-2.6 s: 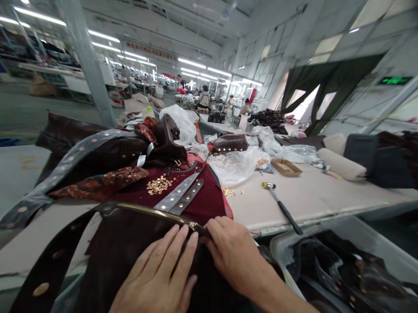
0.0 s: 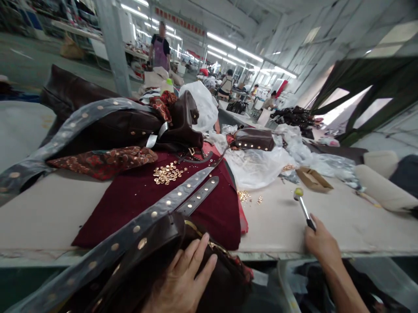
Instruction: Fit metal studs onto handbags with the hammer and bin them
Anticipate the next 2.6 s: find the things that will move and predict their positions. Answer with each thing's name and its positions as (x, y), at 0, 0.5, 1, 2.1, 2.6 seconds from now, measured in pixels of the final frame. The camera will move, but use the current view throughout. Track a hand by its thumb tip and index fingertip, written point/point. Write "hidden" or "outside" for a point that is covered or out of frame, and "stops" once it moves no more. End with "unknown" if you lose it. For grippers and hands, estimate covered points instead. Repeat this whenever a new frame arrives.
yellow-tipped hammer with black grip: (306, 213) (303, 223) stops
dark brown studded leather handbag: (176, 270) (177, 277) (178, 287) outside hidden
right hand: (306, 223)/(308, 215) (262, 206)/(259, 200) (252, 201)/(251, 204) (248, 205)/(244, 204) unknown

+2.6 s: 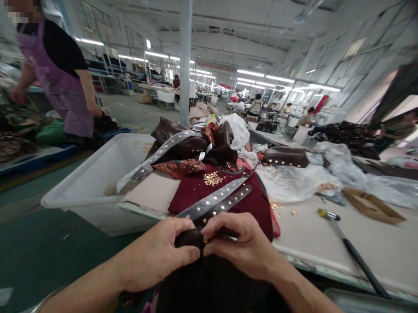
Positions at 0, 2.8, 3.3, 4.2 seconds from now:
dark brown studded leather handbag: (209, 278) hidden hidden outside
right hand: (201, 253)/(203, 243) (249, 201)/(244, 199) (224, 177)/(223, 177) outside

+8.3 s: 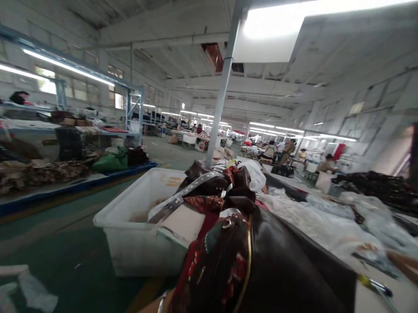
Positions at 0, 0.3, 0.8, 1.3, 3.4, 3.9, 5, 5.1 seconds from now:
dark brown studded leather handbag: hidden hidden hidden outside hidden (236, 288) (225, 303) (227, 303)
dark leather zipper pull tab: hidden hidden hidden hidden (250, 210) (249, 234) (228, 280) (231, 281)

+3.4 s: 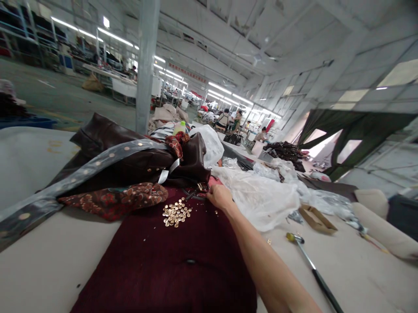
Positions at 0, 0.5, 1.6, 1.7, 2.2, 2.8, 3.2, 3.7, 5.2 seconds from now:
yellow-tipped hammer with black grip: (314, 270) (314, 270) (314, 270) (314, 270) (314, 270) (314, 270) (314, 270) (317, 269) (325, 273)
dark leather zipper pull tab: (201, 195) (197, 280) hidden hidden outside (203, 310) (221, 293) stops
right hand: (207, 194)/(209, 196) (209, 289)/(207, 277) unknown

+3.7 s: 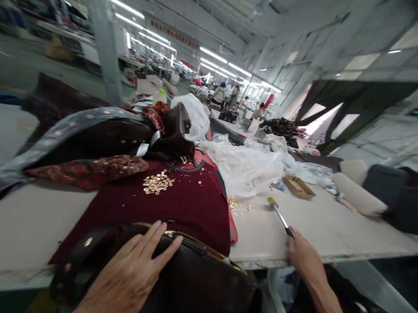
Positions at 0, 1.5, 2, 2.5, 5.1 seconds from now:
yellow-tipped hammer with black grip: (285, 224) (291, 227) (292, 233) stops
dark brown studded leather handbag: (176, 274) hidden hidden outside hidden
right hand: (289, 237)/(287, 229) (289, 231)/(287, 223) (236, 212)/(232, 214) (159, 283)/(168, 280) (204, 290)/(197, 281)

